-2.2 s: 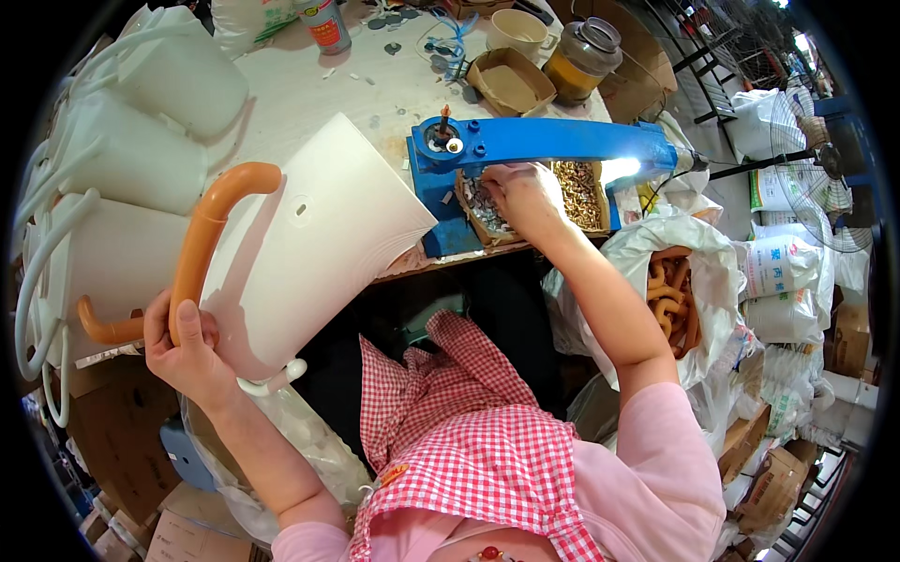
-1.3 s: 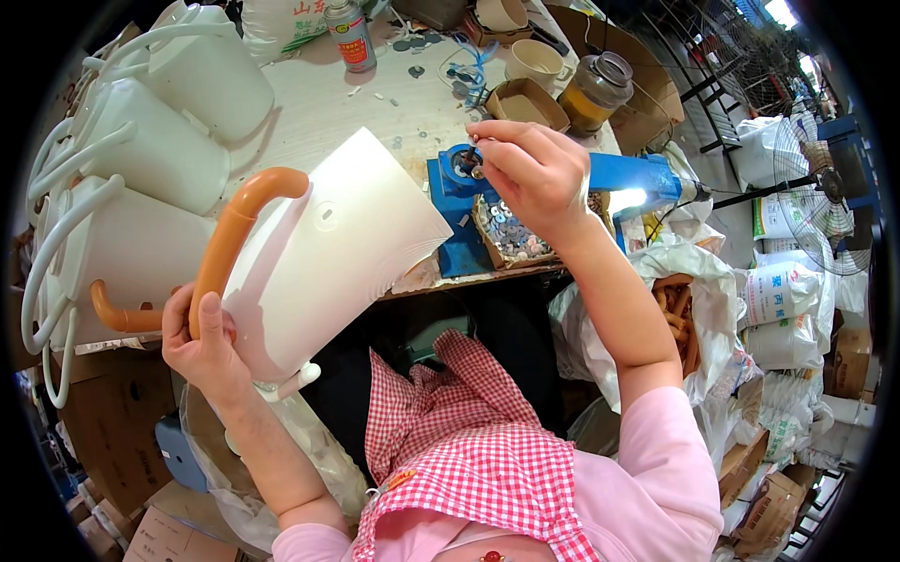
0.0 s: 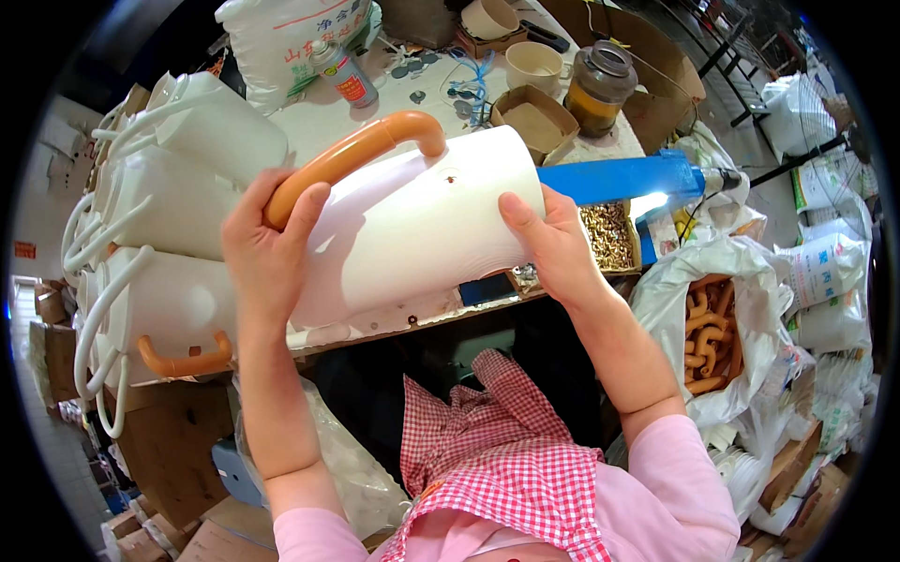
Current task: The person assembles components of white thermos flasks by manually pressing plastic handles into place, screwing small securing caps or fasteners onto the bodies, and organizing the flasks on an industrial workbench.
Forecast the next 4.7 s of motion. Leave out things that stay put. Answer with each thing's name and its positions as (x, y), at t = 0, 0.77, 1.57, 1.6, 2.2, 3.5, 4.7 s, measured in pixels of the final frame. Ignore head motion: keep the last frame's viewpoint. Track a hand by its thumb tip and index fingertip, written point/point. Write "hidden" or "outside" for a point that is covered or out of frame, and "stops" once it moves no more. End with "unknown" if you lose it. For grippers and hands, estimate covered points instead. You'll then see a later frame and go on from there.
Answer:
white thermos flask shell: (408, 228) (412, 247) (417, 235) (419, 236) (398, 248) (510, 439) (491, 425)
orange plastic handle: (352, 152) (453, 153) (461, 159) (462, 158) (416, 169) (448, 475) (449, 477)
left hand: (320, 182)/(305, 181) (421, 150)/(387, 157) (424, 171)/(378, 169) (426, 170)/(380, 168) (429, 187)/(377, 181) (455, 448)/(453, 421) (462, 481)/(442, 448)
right hand: (507, 192)/(484, 187) (481, 173)/(457, 166) (483, 179)/(461, 177) (484, 178)/(463, 177) (480, 184)/(460, 179) (714, 408)/(719, 409) (595, 430)/(598, 358)

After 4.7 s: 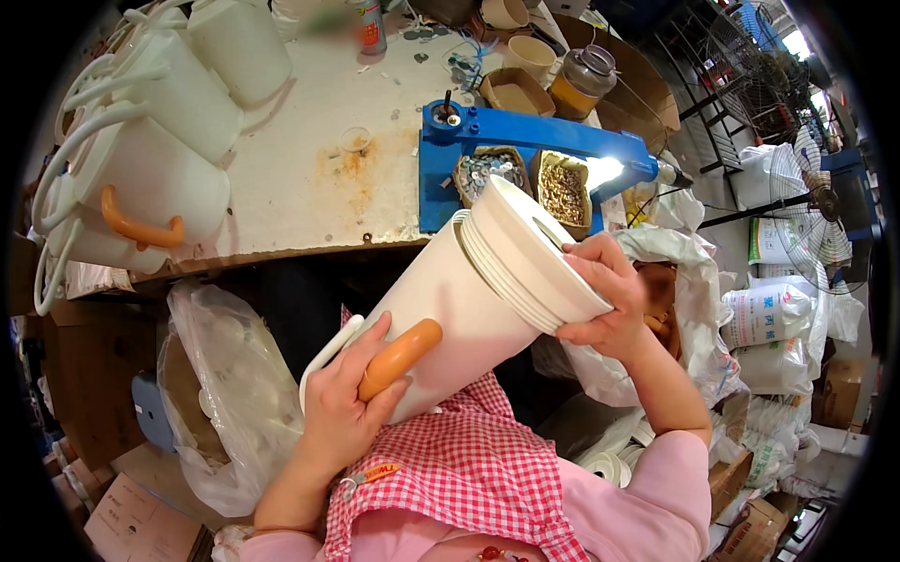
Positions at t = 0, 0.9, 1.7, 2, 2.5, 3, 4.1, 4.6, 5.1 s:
white thermos flask shell: (443, 320) (459, 324) (250, 453) (229, 433) stops
orange plastic handle: (394, 360) (421, 373) (240, 476) (231, 472) stops
white threaded base cap: (537, 253) (550, 261) (212, 448) (204, 426) stops
white thermos flask shell: (242, 49) (242, 49) (242, 49) (242, 49) (240, 39) (359, 299) (401, 352) (391, 326) (400, 322)
white flask with orange handle: (152, 183) (152, 183) (152, 183) (152, 183) (135, 192) (149, 192) stops
left hand: (402, 383)/(389, 336) (420, 399)/(405, 350) (237, 467)/(234, 466) (195, 339)/(156, 349) (142, 225)/(131, 237) (236, 379)/(137, 328) (267, 360)/(268, 353) (292, 332)/(277, 301) (306, 312)/(289, 281)
right hand: (548, 336)/(556, 257) (564, 228)/(541, 200) (466, 244)/(461, 214) (367, 134)/(366, 111) (225, 7)/outside (217, 186)/(246, 169) (563, 183)/(568, 185) (545, 190)/(549, 189) (495, 124)/(496, 110)

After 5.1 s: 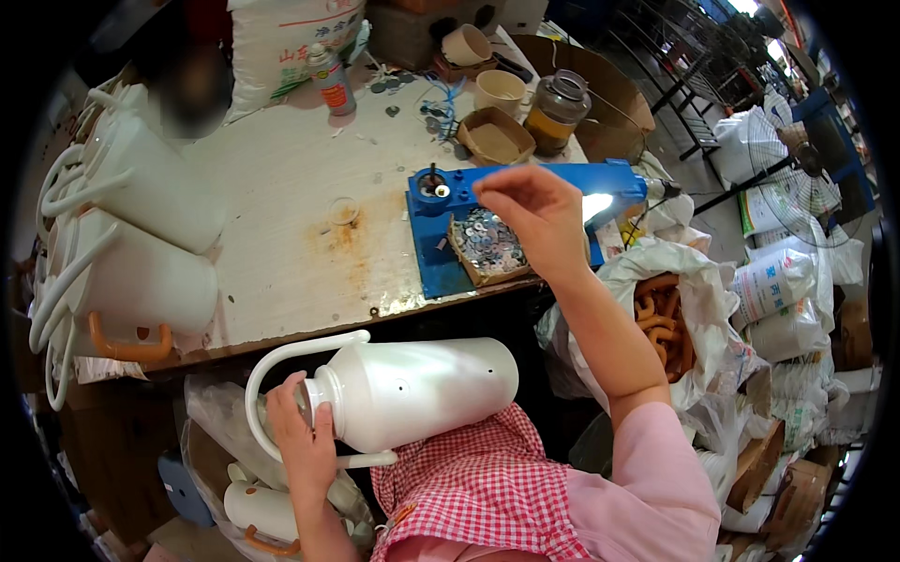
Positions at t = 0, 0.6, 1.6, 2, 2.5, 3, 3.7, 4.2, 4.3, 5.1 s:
white thermos flask shell: (415, 392) hidden (414, 395) (411, 393) (411, 390) (412, 392) (413, 390) (334, 403) (313, 379) (464, 160)
small metal washer: hidden hidden hidden (499, 237) (439, 156) (437, 157) (437, 159) (437, 167) (437, 167) hidden
right hand: (485, 198)/(484, 182) (444, 167)/(442, 150) (480, 238)/(479, 232) (505, 241)/(503, 232) (455, 164)/(455, 159) (452, 166)/(452, 163) (441, 168)/(443, 155) (425, 332)/(420, 301) (407, 321)/(419, 273) (599, 188)/(588, 172)

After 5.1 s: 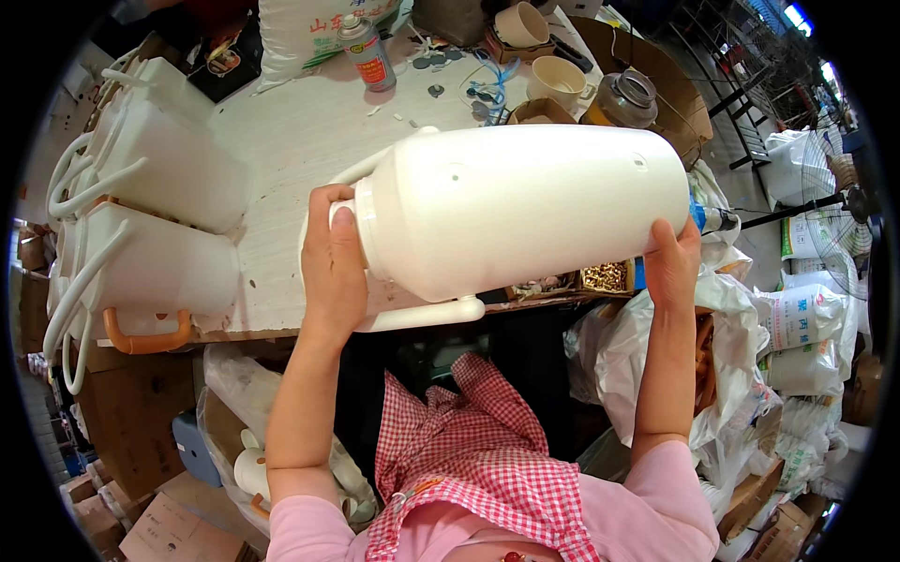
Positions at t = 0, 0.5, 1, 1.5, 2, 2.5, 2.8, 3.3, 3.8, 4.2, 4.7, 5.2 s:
white thermos flask shell: (520, 208) (531, 209) (544, 204) (543, 201) (539, 195) (548, 199) (560, 214) (543, 210) (526, 209) (522, 232) (526, 242) (529, 242)
orange plastic handle: hidden hidden hidden hidden (702, 362) (715, 365) (538, 456) (578, 416) (625, 252) (610, 196) (606, 195) (601, 188)
left hand: (335, 208)/(354, 196) (365, 202)/(380, 193) (420, 177)/(409, 126) (453, 174)/(446, 127) (451, 165)/(442, 121) (455, 171)/(450, 127) (509, 191)/(483, 137) (505, 195)/(475, 138) (512, 195)/(485, 139) (517, 189)/(491, 136) (521, 191)/(496, 140) (521, 193)/(500, 146)
right hand: (661, 217)/(649, 192) (668, 227)/(656, 202) (630, 212)/(619, 202) (676, 330)/(675, 321) (695, 358)/(705, 359) (692, 372)/(701, 363) (552, 429)/(545, 410) (539, 428)/(558, 399) (604, 283)/(631, 266) (530, 116)/(537, 148) (527, 110)/(553, 147) (528, 121)/(548, 147)

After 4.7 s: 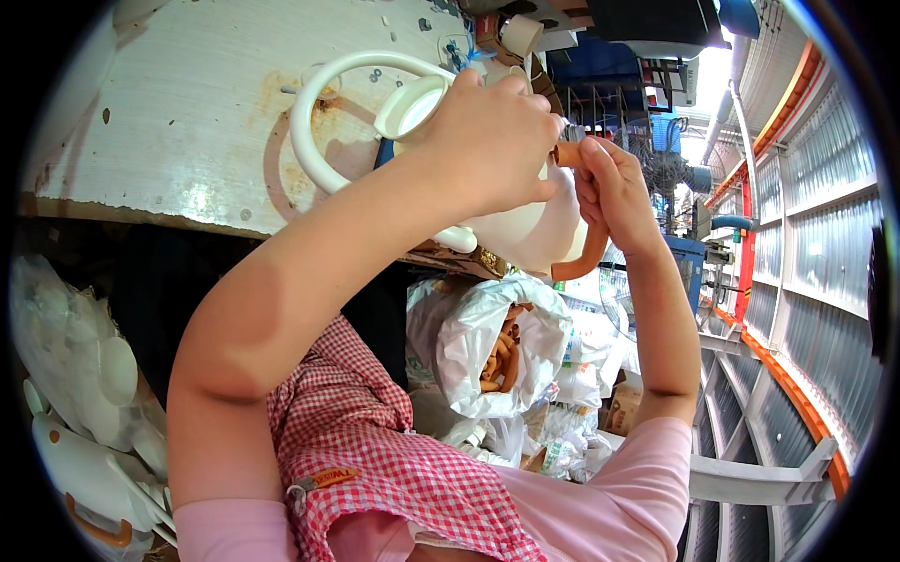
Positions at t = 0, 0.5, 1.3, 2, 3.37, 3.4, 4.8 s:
white thermos flask shell: (506, 214) (511, 216) (522, 201) (526, 208) (352, 166) (355, 166) (312, 177)
orange plastic handle: (596, 218) (598, 213) (581, 166) (582, 154) outside outside (257, 2)
left hand: (536, 177)/(535, 129) (537, 180)/(535, 135) (525, 185)/(541, 136) (513, 173)/(539, 129) outside outside (179, 47)/(168, 27)
right hand: (584, 137)/(573, 165) (581, 143)/(568, 162) (549, 163)/(563, 165) (605, 157)/(616, 153) (467, 240)/(471, 242) (467, 241)/(472, 242) (524, 154)/(524, 135)

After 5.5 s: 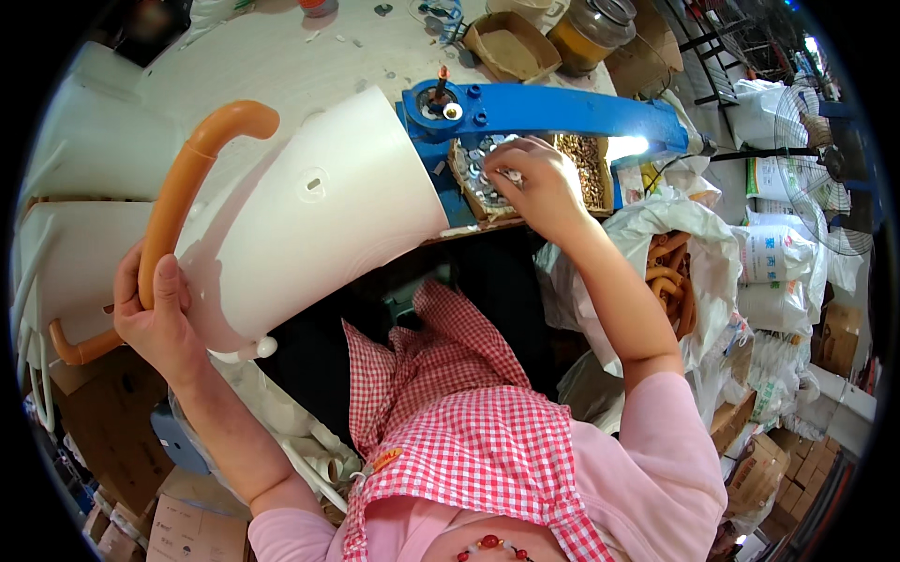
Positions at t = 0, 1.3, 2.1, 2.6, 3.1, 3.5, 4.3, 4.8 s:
white thermos flask shell: (309, 222) (362, 124) (386, 143) (404, 143) (407, 143) (396, 149) (396, 149) (358, 172)
orange plastic handle: (180, 183) (233, 58) (352, 18) (364, 30) (369, 33) (371, 38) (372, 42) (338, 51)
left hand: (161, 249)/(155, 237) (190, 129)/(158, 122) (370, 18)/(325, 28) (410, 45)/(372, 48) (410, 49)/(380, 53) (416, 59)/(381, 52) (409, 65)/(370, 50) (382, 84)/(331, 81)
right hand: (498, 174)/(495, 169) (501, 118)/(463, 101) (507, 92)/(469, 96) (488, 83)/(452, 82) (484, 83)/(450, 81) (494, 79)/(466, 81) (492, 79)/(460, 75) (497, 73)/(470, 70)

